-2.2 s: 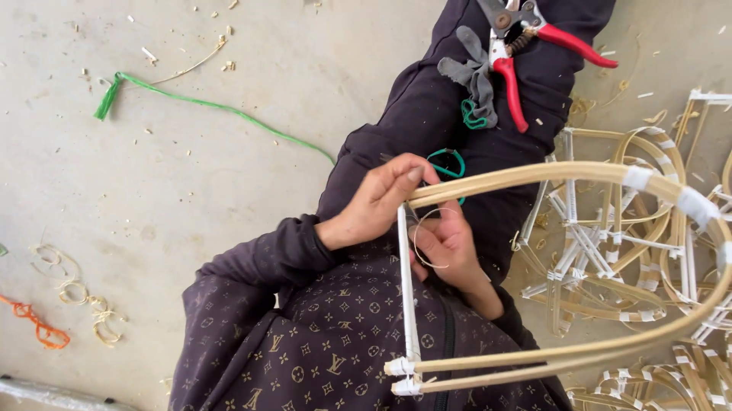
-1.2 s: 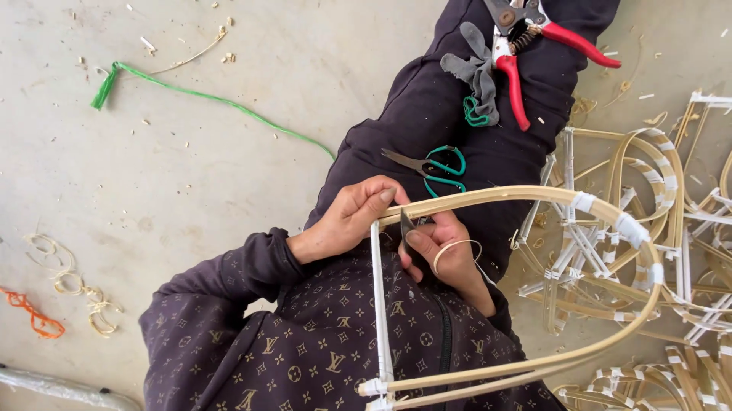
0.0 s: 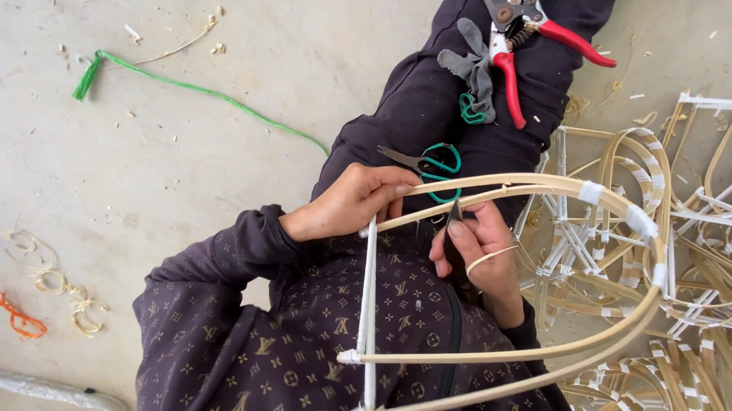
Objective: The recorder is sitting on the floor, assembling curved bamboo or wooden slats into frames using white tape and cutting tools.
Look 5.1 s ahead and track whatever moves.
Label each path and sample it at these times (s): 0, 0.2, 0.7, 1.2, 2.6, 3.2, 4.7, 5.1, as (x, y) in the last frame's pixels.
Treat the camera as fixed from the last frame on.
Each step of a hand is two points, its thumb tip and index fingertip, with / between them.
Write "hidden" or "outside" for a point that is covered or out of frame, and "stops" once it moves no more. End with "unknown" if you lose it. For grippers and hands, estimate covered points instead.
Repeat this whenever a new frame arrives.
curved bamboo frame with white tape: (515, 280) (521, 256) (530, 284) (501, 263) (461, 292) (472, 271) (411, 283) (387, 268)
wooden-handled knife: (455, 234) (458, 225) (425, 225) (448, 220) (435, 235) (425, 221) (408, 221) (409, 220)
left hand: (403, 187)/(422, 185) (414, 195)/(433, 197) (425, 189)/(446, 195) (393, 183)/(415, 189) (367, 211)/(391, 215) (395, 205)/(415, 204) (403, 206)/(406, 226) (404, 201)/(414, 213)
right hand: (455, 223)/(450, 204) (457, 217)/(454, 201) (428, 228)/(427, 200) (456, 213)/(459, 188) (438, 224)/(434, 213) (436, 214)/(434, 194) (424, 219)/(422, 204) (423, 231)/(432, 200)

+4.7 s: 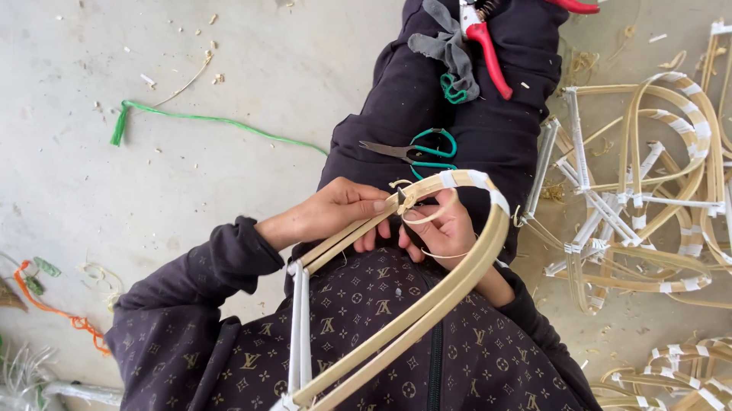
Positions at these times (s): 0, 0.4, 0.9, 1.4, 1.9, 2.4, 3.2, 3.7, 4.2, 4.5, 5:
curved bamboo frame with white tape: (400, 280) (373, 267) (394, 286) (373, 283) (373, 280) (399, 255) (368, 150) outside hidden hidden hidden
curved bamboo frame with white tape: hidden hidden hidden hidden hidden hidden hidden hidden (701, 198) outside (486, 63)
wooden-handled knife: (408, 217) (407, 216) (405, 219) (407, 218) (400, 216) (423, 202) (435, 164) (452, 214) (458, 214) stops
left hand: (383, 203)/(393, 222) (384, 198)/(400, 208) (383, 207)/(383, 228) (355, 211)/(374, 217) (351, 215)/(363, 231) (378, 195)/(400, 185) (402, 148)/(417, 145) outside outside (423, 11)/(442, 12) (438, 74)/(469, 62)
right hand: (409, 213)/(407, 198) (409, 225)/(414, 192) (404, 216)/(404, 206) (406, 216)/(398, 207) (403, 210)/(395, 193) (413, 213)/(437, 172) (428, 160)/(427, 123) (410, 217)/(412, 168) (637, 157)/(677, 142) (684, 176)/(695, 146) (673, 223)/(696, 206)

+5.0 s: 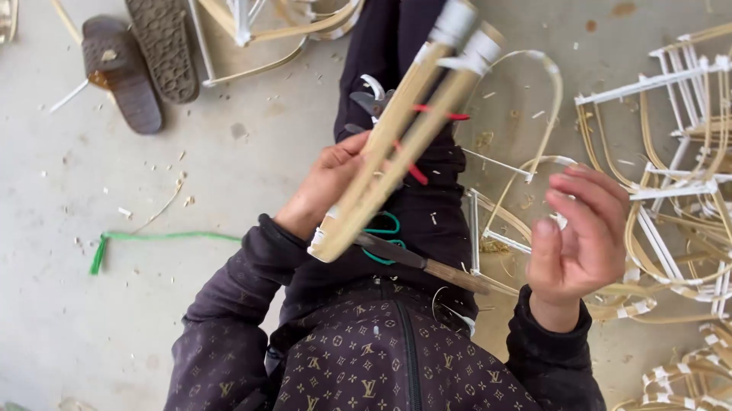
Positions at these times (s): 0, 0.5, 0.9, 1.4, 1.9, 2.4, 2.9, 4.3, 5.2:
curved bamboo frame with white tape: (400, 137) (391, 170) (288, 242) (301, 265) (328, 285) (344, 289) (343, 295) (347, 277) (340, 286)
red-handled pruning shears: (400, 120) (400, 120) (400, 120) (394, 106) (428, 171) (450, 182) (437, 204) (424, 201) (410, 201)
left hand: (369, 150)/(390, 139) (376, 192)/(398, 170) (349, 178)/(365, 162) (329, 187)/(348, 171) (343, 195)/(358, 178) (356, 197)/(370, 183) (359, 198)/(373, 186) (364, 198)/(377, 194) (358, 194)/(374, 183)
right hand: (535, 214)/(540, 199) (429, 154)/(424, 123) (354, 199)/(359, 191) (390, 144)/(403, 77) (433, 181)/(416, 132) (447, 163)/(475, 122) (409, 216)/(402, 190) (417, 193)/(410, 167) (406, 201)/(391, 164)

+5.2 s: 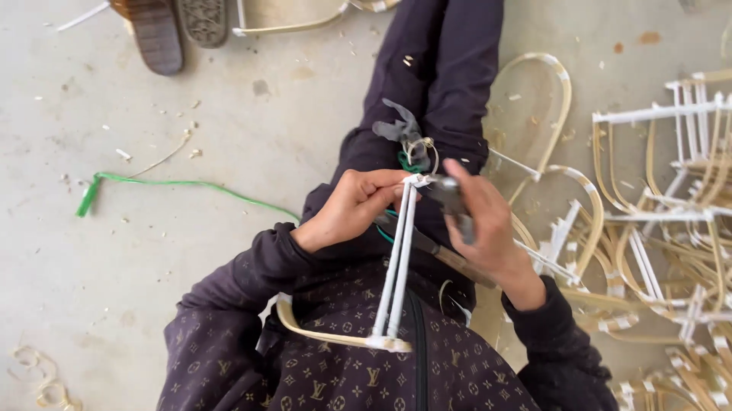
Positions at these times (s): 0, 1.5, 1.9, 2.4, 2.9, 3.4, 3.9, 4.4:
curved bamboo frame with white tape: (366, 274) (365, 269) (364, 254) (384, 151) (393, 224) (363, 228) (373, 275) (371, 265)
red-handled pruning shears: (453, 203) (438, 205) (435, 190) (486, 149) (448, 160) (473, 184) (465, 183) (487, 187)
left hand: (405, 185)/(423, 177) (406, 196)/(427, 188) (402, 179)/(422, 169) (355, 180)/(355, 116) (406, 181)/(417, 136) (398, 150)/(417, 134) (410, 183)/(428, 166) (404, 180)/(425, 159)
right hand: (447, 202)/(445, 162) (432, 207)/(446, 169) (435, 189)/(440, 166) (445, 168)/(451, 141) (411, 183)/(412, 163) (450, 191)/(459, 165) (478, 192)/(488, 150) (468, 197)/(482, 160)

